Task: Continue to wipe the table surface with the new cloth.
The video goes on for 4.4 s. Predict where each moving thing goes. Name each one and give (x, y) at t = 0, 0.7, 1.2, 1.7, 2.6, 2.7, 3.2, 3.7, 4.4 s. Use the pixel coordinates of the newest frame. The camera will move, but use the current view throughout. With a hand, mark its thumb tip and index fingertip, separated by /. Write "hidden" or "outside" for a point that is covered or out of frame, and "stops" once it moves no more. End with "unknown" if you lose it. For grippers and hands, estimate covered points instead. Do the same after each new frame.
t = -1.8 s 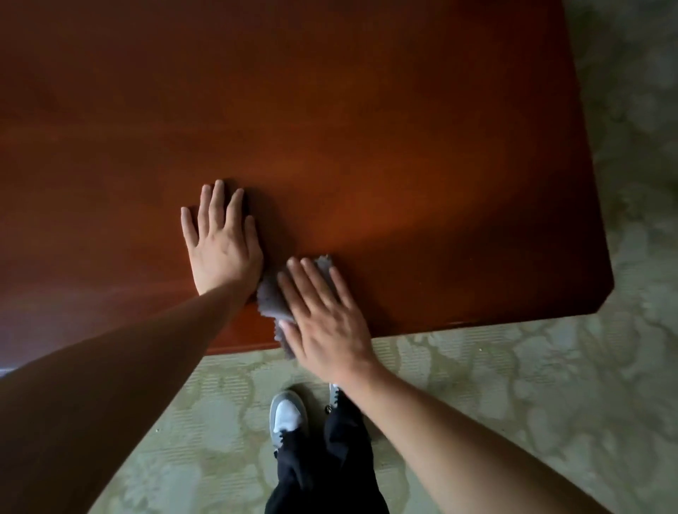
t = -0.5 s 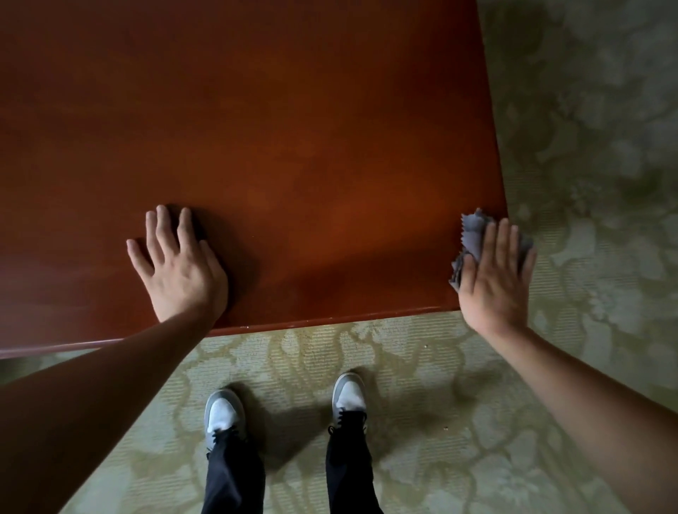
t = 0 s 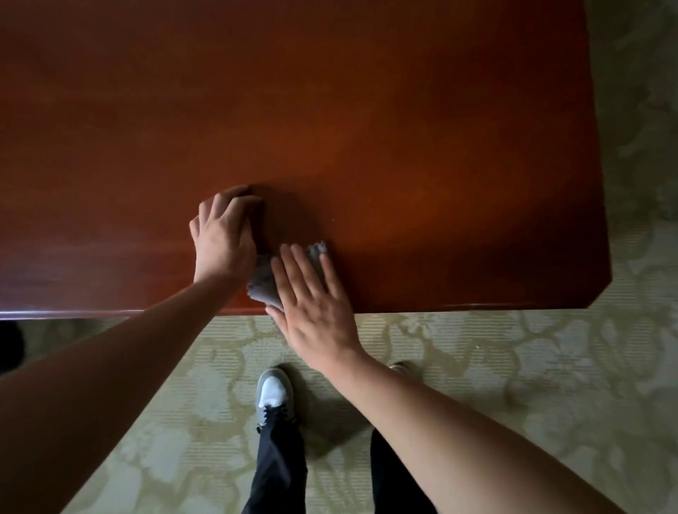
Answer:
gray cloth with zigzag edges: (288, 279) (533, 279) (358, 249) (559, 203) (355, 133) (430, 100) (471, 103) (434, 66) outside
left hand: (242, 220)/(255, 199) (365, 203)/(355, 179) (330, 169)/(321, 159) (297, 123)/(277, 96) (269, 99)/(255, 88) (278, 94)/(253, 82) (297, 59)/(259, 50) (316, 16)/(295, 1) outside
right hand: (271, 305)/(284, 259) (502, 300)/(533, 247) (339, 278)/(352, 227) (523, 204)/(564, 174) (332, 144)/(350, 99) (404, 103)/(428, 69) (447, 104)/(470, 73) (419, 66)/(432, 31) outside

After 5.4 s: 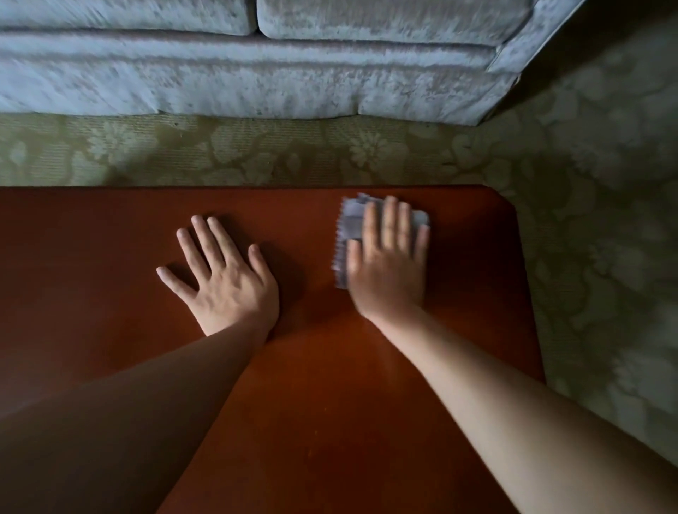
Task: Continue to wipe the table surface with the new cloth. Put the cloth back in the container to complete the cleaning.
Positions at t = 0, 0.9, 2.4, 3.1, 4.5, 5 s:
gray cloth with zigzag edges: (380, 242) (486, 262) outside outside hidden hidden
left hand: (248, 249)/(204, 224) (245, 247)/(204, 221) outside outside unknown
right hand: (355, 241)/(375, 207) (464, 261)/(485, 226) outside outside unknown

